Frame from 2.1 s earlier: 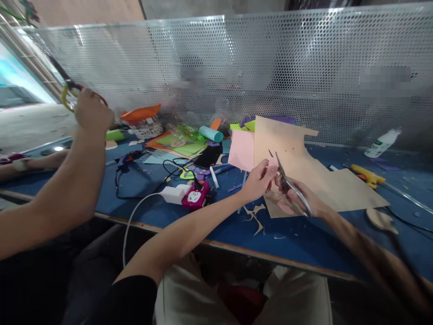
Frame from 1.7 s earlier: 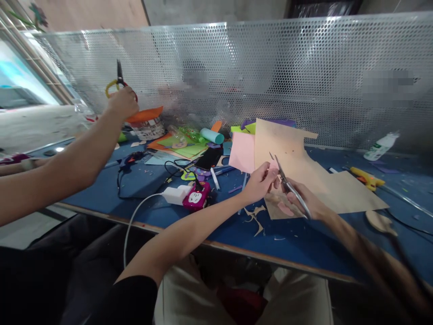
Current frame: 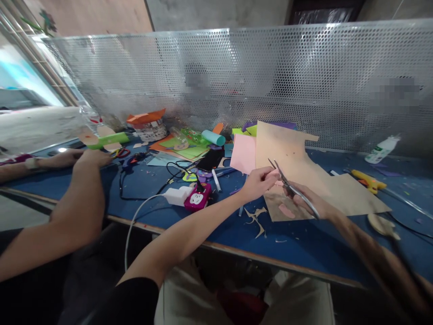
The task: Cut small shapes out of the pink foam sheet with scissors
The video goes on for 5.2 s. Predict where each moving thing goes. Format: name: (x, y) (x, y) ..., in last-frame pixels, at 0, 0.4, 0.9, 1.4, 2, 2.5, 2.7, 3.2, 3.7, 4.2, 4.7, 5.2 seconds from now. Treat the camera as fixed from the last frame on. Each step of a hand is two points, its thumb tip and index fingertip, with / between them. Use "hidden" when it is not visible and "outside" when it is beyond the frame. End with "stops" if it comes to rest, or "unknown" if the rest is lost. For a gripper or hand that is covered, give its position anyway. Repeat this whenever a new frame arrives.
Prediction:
left hand: (281, 174)/(270, 183) (280, 172)/(275, 183) (281, 173)/(278, 185) (276, 167)/(275, 178) (278, 169)/(275, 179) (277, 169)/(274, 178) (277, 169)/(275, 178) (277, 169)/(275, 179) (280, 171)/(277, 181) (278, 170)/(275, 180) stops
right hand: (290, 199)/(288, 198) (286, 195)/(290, 199) (292, 198)/(288, 198) (292, 191)/(289, 193) (292, 197)/(289, 198) (284, 196)/(292, 200) (282, 191)/(294, 198) unknown

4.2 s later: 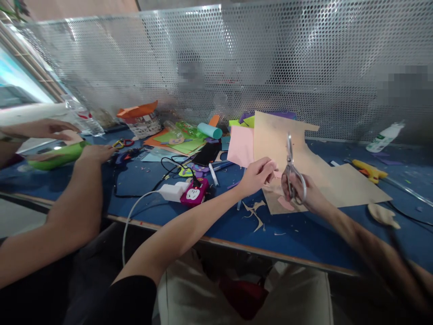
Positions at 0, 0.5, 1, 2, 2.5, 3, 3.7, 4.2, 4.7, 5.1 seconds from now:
silver metal scissors: (292, 172) (293, 174) (288, 180) (288, 179) (289, 180) (292, 176) (290, 179) (290, 180) (292, 180) (294, 177)
right hand: (288, 175)/(286, 186) (288, 185)/(287, 181) (289, 189)/(286, 190) (287, 189)/(287, 189) (287, 189)/(291, 190) (292, 185)/(289, 187) (289, 188)/(291, 190) (295, 190)/(291, 192) (293, 190)/(294, 193) (296, 187)/(289, 187)

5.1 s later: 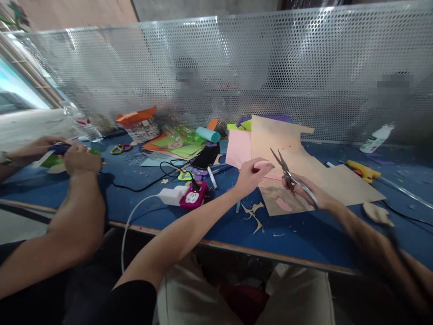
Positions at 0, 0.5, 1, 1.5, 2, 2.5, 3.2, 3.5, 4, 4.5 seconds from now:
silver metal scissors: (291, 179) (287, 176) (314, 160) (308, 163) (312, 162) (312, 163) (299, 168) (298, 168) (299, 167) (296, 169)
small pink foam piece: (265, 166) (262, 162) (275, 176) (276, 182) (281, 178) (283, 176) (278, 176) stops
left hand: (272, 166)/(272, 170) (272, 162)/(266, 176) (279, 178)/(271, 189) (278, 188)/(264, 190) (281, 181)/(277, 188) (276, 173)/(278, 174) (273, 172)/(272, 179) (274, 173)/(272, 179) (279, 172)/(274, 176) (280, 172)/(272, 178)
right hand: (293, 189)/(286, 189) (284, 185)/(280, 182) (290, 173)/(298, 169) (283, 180)/(293, 175) (289, 175)/(299, 173) (289, 174)/(297, 172) (283, 178)/(290, 176) (284, 177)/(290, 175) (282, 178)/(288, 177) (279, 182)/(286, 179)

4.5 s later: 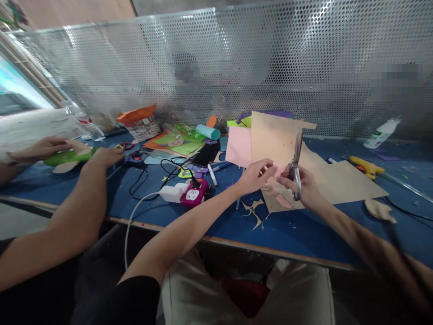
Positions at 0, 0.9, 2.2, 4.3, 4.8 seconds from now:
silver metal scissors: (296, 166) (286, 176) (287, 180) (285, 185) (285, 185)
small pink foam piece: (277, 171) (261, 160) (265, 159) (258, 159) (259, 160)
left hand: (279, 169)/(272, 176) (264, 155)/(261, 167) (269, 156)/(264, 168) (262, 156)/(256, 169) (262, 156)/(259, 167)
right hand: (279, 179)/(286, 176) (283, 186)/(279, 184) (284, 185)/(284, 191) unknown

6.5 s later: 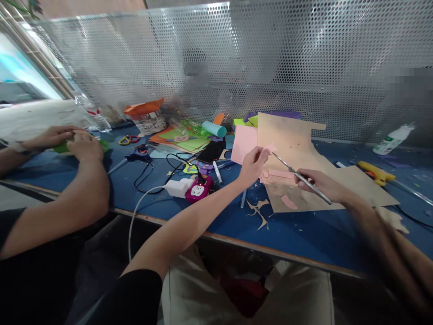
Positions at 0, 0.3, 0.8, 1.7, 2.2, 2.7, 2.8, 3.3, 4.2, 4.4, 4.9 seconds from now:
small pink foam piece: (268, 152) (272, 156) (270, 154) (275, 161) (272, 159) (273, 161) (274, 161) (272, 160) (274, 163) (274, 165) (273, 159)
left hand: (270, 148)/(267, 157) (277, 153)/(272, 162) (273, 150)/(271, 162) (282, 157)/(277, 168) (278, 155)/(275, 167) (280, 159)/(276, 169) (280, 159)/(276, 170) (275, 158)/(274, 168) (279, 163)/(277, 174) (279, 164)/(276, 175) (277, 159)/(271, 170)
right hand: (295, 184)/(299, 185) (296, 182)/(298, 186) (296, 182)/(298, 187) (303, 187)/(300, 190) (299, 186)/(301, 190) (303, 187)/(298, 190) (304, 187)/(298, 191) (296, 185)/(299, 189) (294, 185)/(289, 187) (297, 187)/(289, 188) (295, 186)/(293, 189)

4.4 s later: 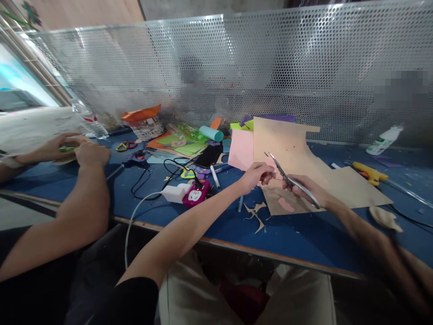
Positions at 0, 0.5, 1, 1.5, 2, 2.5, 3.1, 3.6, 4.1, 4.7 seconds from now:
small pink foam piece: (269, 168) (269, 163) (270, 167) (270, 167) (261, 159) (278, 176) (282, 178) (282, 173) stops
left hand: (274, 168)/(272, 178) (272, 162)/(267, 173) (272, 168)/(269, 176) (275, 168)/(266, 178) (267, 156)/(262, 167) (279, 175)/(277, 184) (286, 175)/(281, 187) (287, 176)/(277, 183) (282, 172)/(279, 173) (279, 175)/(281, 168)
right hand: (292, 190)/(286, 190) (290, 189)/(289, 191) (293, 190)/(284, 191) (289, 191)/(293, 192) (287, 180)/(292, 182) (284, 177)/(282, 177) (285, 178)/(284, 180) (286, 177)/(284, 179) (287, 176)/(286, 176) (289, 173)/(285, 168)

